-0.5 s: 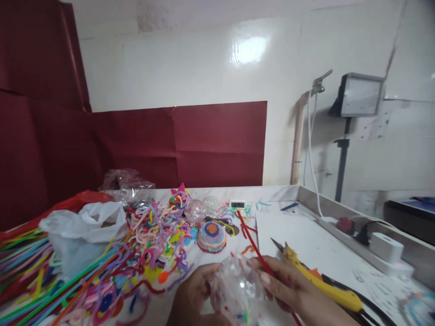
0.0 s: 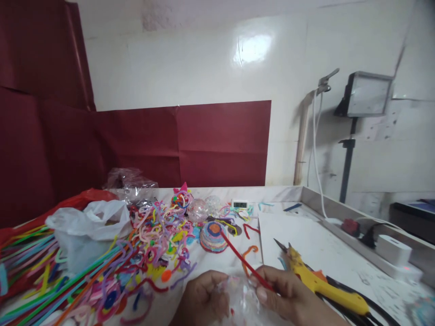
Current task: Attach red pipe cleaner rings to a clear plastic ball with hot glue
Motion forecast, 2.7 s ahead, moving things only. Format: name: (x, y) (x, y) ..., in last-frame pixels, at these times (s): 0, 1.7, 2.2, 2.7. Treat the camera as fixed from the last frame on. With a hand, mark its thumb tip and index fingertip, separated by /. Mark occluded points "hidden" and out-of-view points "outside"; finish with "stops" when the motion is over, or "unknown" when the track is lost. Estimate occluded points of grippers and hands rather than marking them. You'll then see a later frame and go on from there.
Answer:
clear plastic half-ball with colored specks: (239, 304) hidden (239, 291) (244, 283)
long red pipe cleaner: (262, 280) hidden (268, 274) (271, 262)
plastic half-ball with red rim and colored rings: (213, 236) (210, 246) (209, 243) (223, 250)
left hand: (230, 293)/(234, 292) (191, 233)/(210, 232) (202, 233)/(215, 229) (221, 253)/(225, 246)

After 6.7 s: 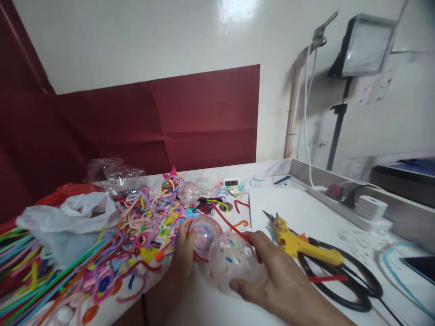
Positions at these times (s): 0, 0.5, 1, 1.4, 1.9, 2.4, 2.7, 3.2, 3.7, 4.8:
clear plastic half-ball with colored specks: (235, 263) (234, 272) (237, 278) stops
long red pipe cleaner: (250, 242) (252, 250) (246, 253) (252, 250) (257, 303) (259, 315) (260, 322) (261, 318) (259, 316) (254, 308)
left hand: (196, 226)/(193, 218) (187, 232)/(189, 219) (184, 224)/(190, 217) (208, 242)/(215, 233) (210, 290)/(218, 296) (207, 288)/(216, 304) (215, 295)/(219, 304) (210, 291)/(216, 301) (216, 288)/(218, 298) (217, 290)/(223, 269)
right hand: (237, 283)/(241, 242) (238, 284)/(242, 252) (235, 291)/(244, 262) (250, 256)/(247, 259) (268, 302)/(275, 322) (276, 313)/outside (278, 317)/outside (276, 315)/outside (275, 313)/outside (270, 302)/(250, 262)

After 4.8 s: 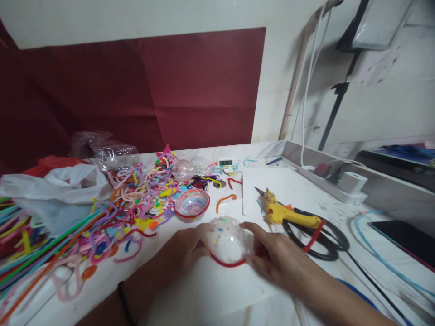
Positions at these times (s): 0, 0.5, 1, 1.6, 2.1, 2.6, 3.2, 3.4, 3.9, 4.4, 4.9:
long red pipe cleaner: (239, 263) (240, 263) (238, 262) (239, 262) (239, 262) (240, 261) (240, 260) (240, 260) (242, 258) (245, 256) (248, 258)
left hand: (208, 251)/(214, 234) (208, 251)/(216, 222) (210, 248)/(217, 221) (214, 253)/(225, 225) (213, 252)/(225, 225) (215, 251)/(228, 222) (212, 244)/(240, 237) (212, 247)/(239, 240) (215, 248)/(239, 248) (215, 249)/(240, 248) (217, 251)/(240, 244)
right hand: (254, 257)/(239, 228) (252, 256)/(239, 228) (250, 254)/(239, 229) (246, 252)/(238, 229) (247, 253)/(237, 228) (252, 248)/(237, 229) (259, 245)/(238, 234) (256, 243)/(238, 232) (258, 243)/(239, 234) (252, 238)/(258, 246) (254, 253)/(241, 232)

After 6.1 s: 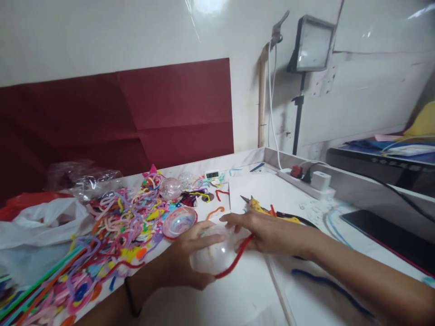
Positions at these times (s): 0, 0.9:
clear plastic half-ball with colored specks: (213, 251) (204, 250)
long red pipe cleaner: (240, 252) (200, 221)
left hand: (211, 282)/(224, 239) (196, 250)/(195, 225)
right hand: (243, 245)/(221, 224) (288, 216)/(278, 214)

